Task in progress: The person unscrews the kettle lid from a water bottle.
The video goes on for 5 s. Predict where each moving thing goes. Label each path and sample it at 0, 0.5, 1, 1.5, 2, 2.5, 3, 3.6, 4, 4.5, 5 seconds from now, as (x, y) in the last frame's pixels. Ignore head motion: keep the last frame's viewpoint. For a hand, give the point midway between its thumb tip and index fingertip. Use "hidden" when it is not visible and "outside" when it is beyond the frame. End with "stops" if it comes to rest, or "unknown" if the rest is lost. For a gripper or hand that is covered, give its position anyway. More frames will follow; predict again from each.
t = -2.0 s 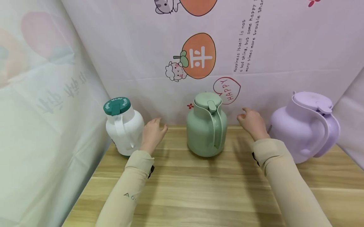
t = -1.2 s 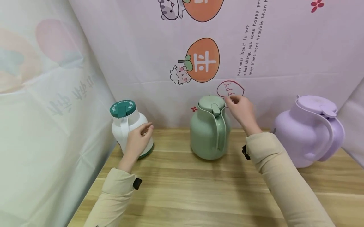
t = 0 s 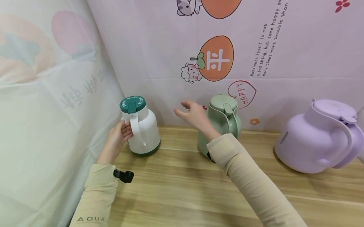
white kettle with teal base: (142, 131) (142, 131) (143, 131) (148, 133) (158, 138) (161, 140) stops
teal kettle lid with white stopper: (132, 104) (132, 104) (133, 105) (138, 107) (151, 110) (152, 111) stops
left hand: (131, 121) (136, 118) (138, 120) (143, 123) (154, 127) (160, 129) (160, 131) (161, 133) stops
right hand: (181, 106) (175, 110) (169, 112) (165, 113) (158, 112) (158, 112) (159, 112) (161, 113) stops

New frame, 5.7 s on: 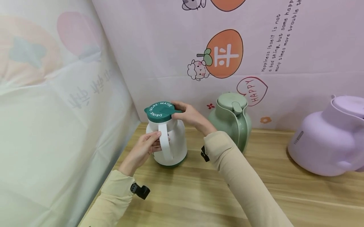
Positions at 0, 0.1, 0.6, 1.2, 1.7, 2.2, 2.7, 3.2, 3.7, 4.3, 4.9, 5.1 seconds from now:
right hand: (175, 109) (175, 109) (179, 107) (163, 112) (165, 114) (167, 113) (164, 114) (167, 112) (164, 112) (169, 108) stops

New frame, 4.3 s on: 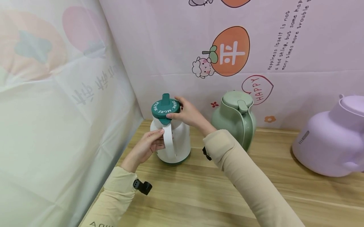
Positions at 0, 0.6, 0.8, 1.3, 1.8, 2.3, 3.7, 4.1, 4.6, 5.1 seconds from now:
right hand: (174, 106) (171, 108) (173, 108) (173, 109) (177, 109) (182, 107) (173, 108) (170, 110) (175, 109) (178, 105)

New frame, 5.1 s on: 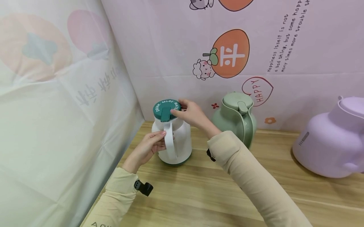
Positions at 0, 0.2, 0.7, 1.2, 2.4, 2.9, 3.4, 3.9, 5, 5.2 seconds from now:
teal kettle lid with white stopper: (167, 110) (167, 110) (167, 110) (167, 110) (173, 101) (183, 103) (192, 111) (197, 124) (201, 135) (200, 136)
right hand: (179, 106) (178, 104) (170, 108) (170, 109) (179, 101) (188, 102) (199, 109) (204, 122) (204, 134) (204, 135)

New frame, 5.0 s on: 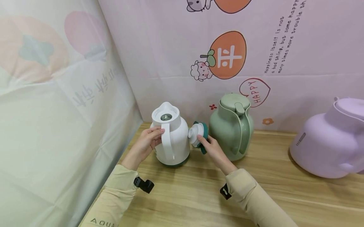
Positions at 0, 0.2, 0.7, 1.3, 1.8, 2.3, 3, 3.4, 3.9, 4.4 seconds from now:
white kettle with teal base: (170, 139) (170, 139) (168, 138) (159, 135) (155, 135) stops
teal kettle lid with white stopper: (198, 136) (198, 137) (196, 140) (186, 142) (183, 144) (184, 145) (185, 147) (186, 148) (187, 150) (187, 151)
left hand: (168, 130) (168, 130) (164, 128) (155, 128) (150, 127) stops
right hand: (202, 135) (201, 136) (200, 139) (189, 142) (185, 144) (186, 147) (189, 148) (193, 149) (197, 152) (198, 153)

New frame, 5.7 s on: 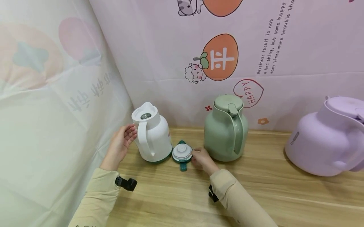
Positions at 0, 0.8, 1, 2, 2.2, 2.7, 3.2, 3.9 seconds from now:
left hand: (135, 125) (151, 122) (169, 127) (223, 137) (228, 135) (234, 131) (232, 130) (229, 130)
right hand: (197, 151) (196, 123) (203, 112) (237, 94) (235, 96) (232, 99) (232, 100) (231, 102)

